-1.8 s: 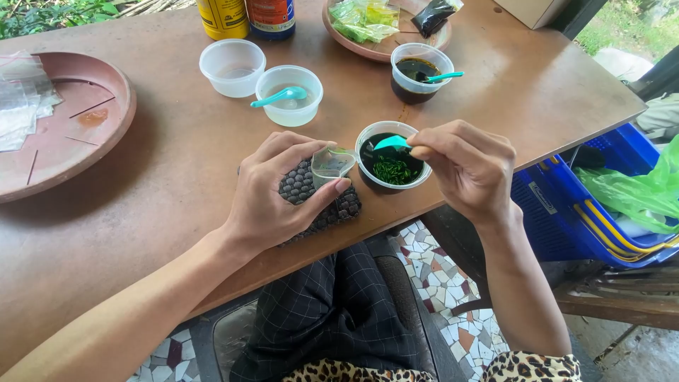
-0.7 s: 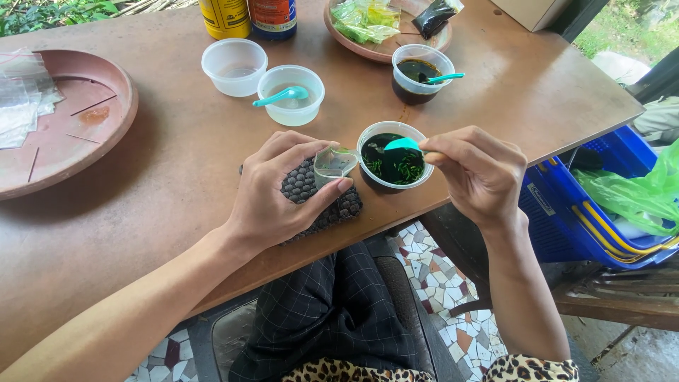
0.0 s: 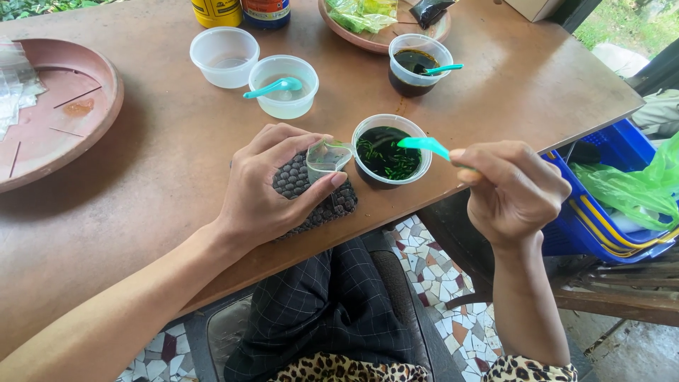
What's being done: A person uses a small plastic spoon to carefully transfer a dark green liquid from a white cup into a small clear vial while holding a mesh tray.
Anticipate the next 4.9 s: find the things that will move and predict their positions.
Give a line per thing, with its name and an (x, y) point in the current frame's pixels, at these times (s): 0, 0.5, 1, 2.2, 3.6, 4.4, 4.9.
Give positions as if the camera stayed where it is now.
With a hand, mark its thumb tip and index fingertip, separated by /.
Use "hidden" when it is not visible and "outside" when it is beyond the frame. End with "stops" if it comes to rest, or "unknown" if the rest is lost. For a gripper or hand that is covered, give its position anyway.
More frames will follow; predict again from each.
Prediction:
teal plastic spoon: (426, 145) (409, 123) (390, 156) (398, 143) (395, 139) (432, 144) (414, 140)
right hand: (464, 169)/(457, 156) (433, 133)/(430, 120) (411, 173)/(408, 158) (420, 155)/(415, 146) (420, 148)/(416, 140) (477, 156)/(469, 146) (465, 119)/(447, 126)

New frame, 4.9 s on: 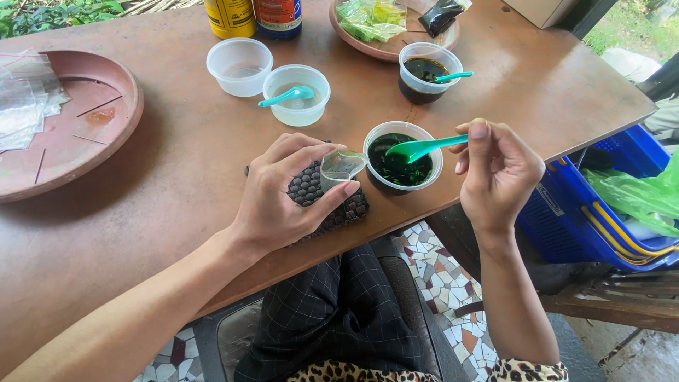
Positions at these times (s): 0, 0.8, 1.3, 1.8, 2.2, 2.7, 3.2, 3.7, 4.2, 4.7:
teal plastic spoon: (424, 146) (422, 145) (427, 145) (438, 134) (430, 143) (435, 145) (429, 153) stops
right hand: (476, 125)/(457, 132) (476, 105)/(451, 126) (479, 104)/(454, 126) (499, 107)/(475, 117) (475, 126)/(461, 132) (500, 109)/(472, 126) (484, 109)/(458, 131) (480, 109)/(455, 132) (477, 109)/(452, 131) (472, 106)/(449, 129)

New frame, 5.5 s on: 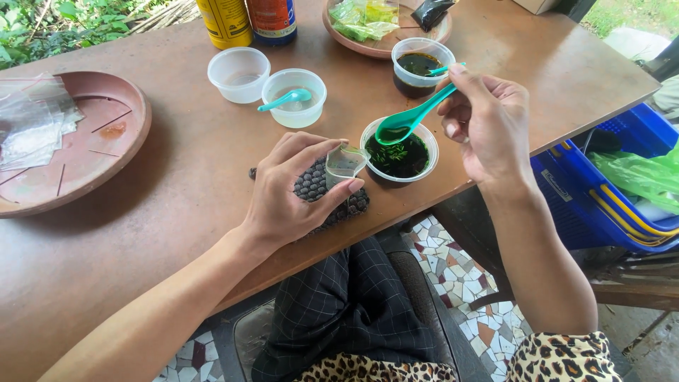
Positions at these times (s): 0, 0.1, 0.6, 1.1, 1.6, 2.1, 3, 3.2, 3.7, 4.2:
teal plastic spoon: (412, 117) (400, 119) (361, 138) (419, 118) (435, 137) (405, 120) (402, 124) (415, 118) (413, 131) (432, 127)
right hand: (453, 64)/(437, 89) (442, 64)/(425, 92) (408, 109)/(398, 119) (490, 78)/(461, 98) (487, 90)/(464, 112) (456, 78)/(435, 96) (449, 81)/(427, 99) (470, 79)/(449, 90) (463, 89)/(441, 106) (492, 88)/(466, 106)

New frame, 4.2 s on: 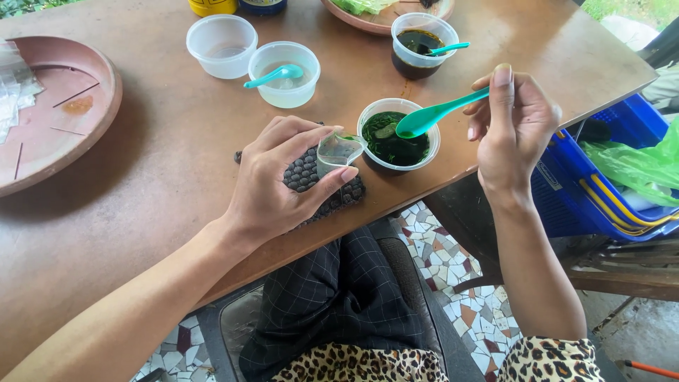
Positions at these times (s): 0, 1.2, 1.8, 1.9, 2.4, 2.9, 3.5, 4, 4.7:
teal plastic spoon: (435, 112) (427, 113) (428, 107) (429, 106) (430, 104) (397, 99) (366, 128) (416, 96) (439, 116)
right hand: (502, 71)/(472, 91) (469, 66)/(451, 94) (470, 59)/(453, 87) (472, 58)/(455, 85) (475, 55)/(459, 83) (444, 38)/(425, 72) (419, 122)/(407, 114) (500, 63)/(466, 80) (499, 113)/(481, 114)

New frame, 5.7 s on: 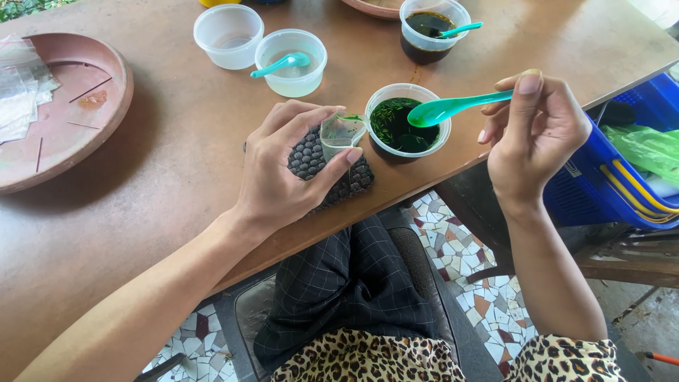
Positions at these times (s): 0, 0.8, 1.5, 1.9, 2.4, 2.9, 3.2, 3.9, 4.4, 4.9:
teal plastic spoon: (451, 106) (415, 104) (434, 98) (418, 98) (433, 97) (417, 109) (421, 81) (446, 94) (437, 79) (429, 94)
right hand: (525, 78)/(501, 92) (469, 57)/(445, 74) (504, 55)/(475, 70) (478, 57)/(455, 70) (503, 52)/(472, 70) (470, 59)/(446, 76) (493, 31)/(458, 54) (520, 49)/(487, 70) (510, 54)/(483, 65) (498, 58)/(473, 75)

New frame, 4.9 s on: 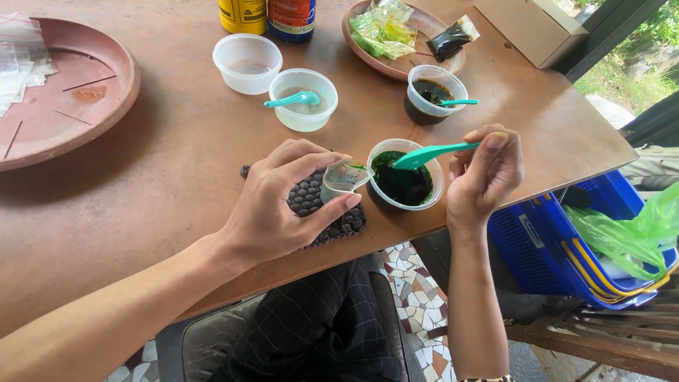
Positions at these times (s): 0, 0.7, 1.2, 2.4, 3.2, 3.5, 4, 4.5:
right hand: (496, 136)/(471, 145) (508, 139)/(477, 147) (511, 136)/(483, 140) (505, 131)/(476, 139) (507, 127)/(474, 143) (506, 130)/(475, 139) (497, 126)/(466, 142) (481, 123)/(453, 142)

